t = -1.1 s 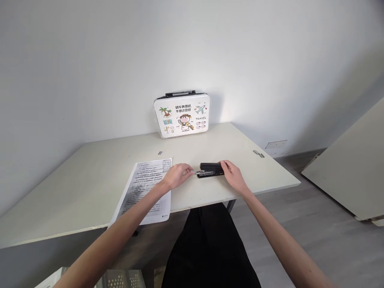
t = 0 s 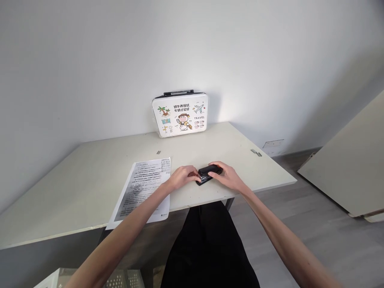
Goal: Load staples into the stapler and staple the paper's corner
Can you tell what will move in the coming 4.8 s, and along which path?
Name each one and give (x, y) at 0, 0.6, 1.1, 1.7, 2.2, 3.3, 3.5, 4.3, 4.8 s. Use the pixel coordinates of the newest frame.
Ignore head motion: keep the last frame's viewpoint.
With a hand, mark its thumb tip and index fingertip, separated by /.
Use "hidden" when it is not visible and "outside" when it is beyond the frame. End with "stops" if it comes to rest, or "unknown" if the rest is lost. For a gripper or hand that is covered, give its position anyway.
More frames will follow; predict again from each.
printed paper sheets: (143, 189) (143, 189) (145, 192) (168, 197) (173, 200) (181, 201) stops
left hand: (203, 179)/(198, 178) (176, 204)/(177, 180) (160, 216)/(169, 196) (186, 222)/(195, 200) (194, 232)/(206, 206) (198, 196)/(204, 183) (198, 197)/(204, 182) (199, 199)/(205, 185) (200, 199)/(205, 185)
right hand: (211, 172)/(209, 166) (210, 173)/(209, 168) (210, 174)/(210, 169) (209, 174)/(209, 169) (209, 174)/(209, 169) (209, 173)/(211, 170) (210, 174)/(211, 170) (198, 157)/(195, 163) (190, 163)/(193, 170)

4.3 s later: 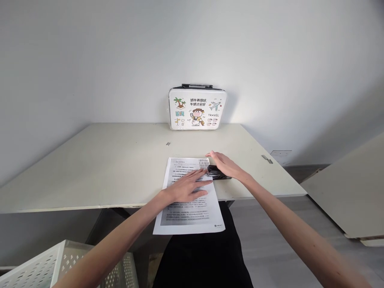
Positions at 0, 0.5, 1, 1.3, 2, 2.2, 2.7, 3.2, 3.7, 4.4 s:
right hand: (211, 152)/(206, 158) (202, 157)/(202, 165) (202, 157)/(203, 164) (202, 157)/(203, 164) (204, 163)/(203, 165) (204, 162)/(203, 165) (204, 161)/(202, 165) (204, 161)/(202, 164) (205, 162)/(203, 165) (209, 160)/(206, 162)

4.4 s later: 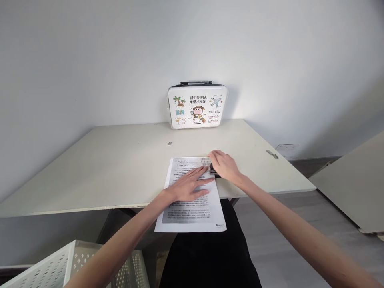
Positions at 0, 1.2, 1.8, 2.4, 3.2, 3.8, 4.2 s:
black stapler with orange button: (218, 170) (225, 165) (241, 154) (237, 156) (226, 158) (205, 169) (205, 169)
printed paper sheets: (191, 192) (188, 184) (227, 162) (245, 155) stops
left hand: (208, 194)/(215, 180) (163, 192)/(170, 176) (216, 170)/(212, 159) (182, 177)/(186, 166) (162, 178)/(167, 170) stops
right hand: (210, 158)/(207, 161) (225, 167)/(227, 165) (240, 156)/(244, 154) (238, 158)/(239, 158) (227, 159)/(230, 158) (206, 172)/(208, 168) (206, 172)/(208, 167)

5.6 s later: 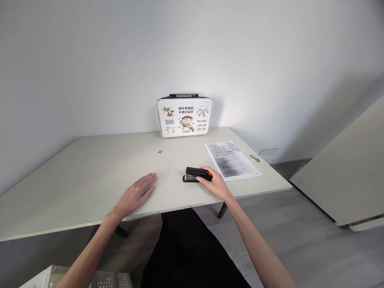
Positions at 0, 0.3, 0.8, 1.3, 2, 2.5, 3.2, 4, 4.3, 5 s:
black stapler with orange button: (197, 175) (197, 175) (197, 176) (197, 175) (188, 182) (193, 178) (180, 160) (167, 149) stops
strip of staples: hidden hidden hidden hidden hidden hidden hidden (161, 180) (202, 162) (257, 166)
right hand: (199, 176)/(199, 171) (208, 167)/(202, 169) (211, 168)/(206, 167) (208, 168)/(203, 168) (197, 185)/(185, 188) (204, 182)/(191, 181) (179, 164)/(184, 161) (161, 184)/(160, 181) (203, 163)/(202, 163) (249, 162)/(249, 161)

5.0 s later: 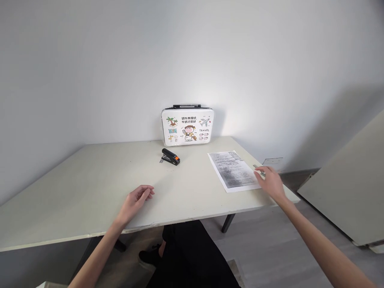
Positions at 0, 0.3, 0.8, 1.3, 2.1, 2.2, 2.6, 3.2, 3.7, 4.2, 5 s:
printed paper sheets: (234, 170) (234, 170) (234, 170) (232, 176) (168, 201) (163, 201) (158, 200) stops
left hand: (152, 189)/(154, 191) (151, 189)/(152, 191) (149, 189)/(151, 190) (149, 190)/(151, 191) (151, 197)/(156, 189) (147, 197)/(154, 189) (139, 193)/(141, 187) (135, 192)/(137, 187) (134, 192)/(137, 189) stops
right hand: (255, 173)/(255, 171) (214, 188)/(212, 192) (214, 188)/(213, 191) (234, 200)/(231, 191) (191, 211)/(186, 201) (185, 212)/(181, 201) (206, 193)/(200, 186) (218, 183)/(214, 183) stops

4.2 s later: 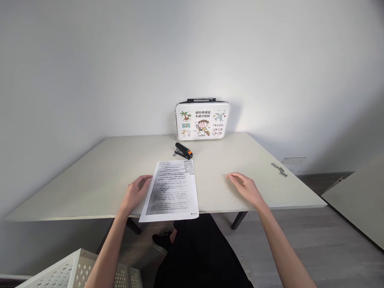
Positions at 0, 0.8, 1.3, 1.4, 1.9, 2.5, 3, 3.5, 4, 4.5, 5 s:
black stapler with orange button: (184, 150) (184, 150) (184, 150) (184, 150) (181, 153) (222, 170) (229, 177) stops
strip of staples: (175, 154) (175, 154) (175, 154) (175, 154) (175, 154) (175, 154) (175, 154) (175, 154) (175, 154) (184, 159) (197, 166)
left hand: (150, 180)/(153, 178) (150, 180)/(153, 180) (149, 181)/(152, 181) (149, 182)/(152, 181) (147, 183)/(152, 184) (149, 181)/(152, 182) (155, 177)/(159, 177) (219, 179)/(218, 176) (188, 169)/(188, 167) (177, 153)/(178, 153) (198, 161)/(200, 164)
right hand: (231, 177)/(227, 178) (230, 177)/(227, 179) (218, 175)/(215, 174) (208, 171)/(207, 168) (182, 155)/(183, 150) (225, 171)/(221, 167) (242, 172)/(235, 172) (243, 171)/(238, 168) (242, 171)/(237, 170) stops

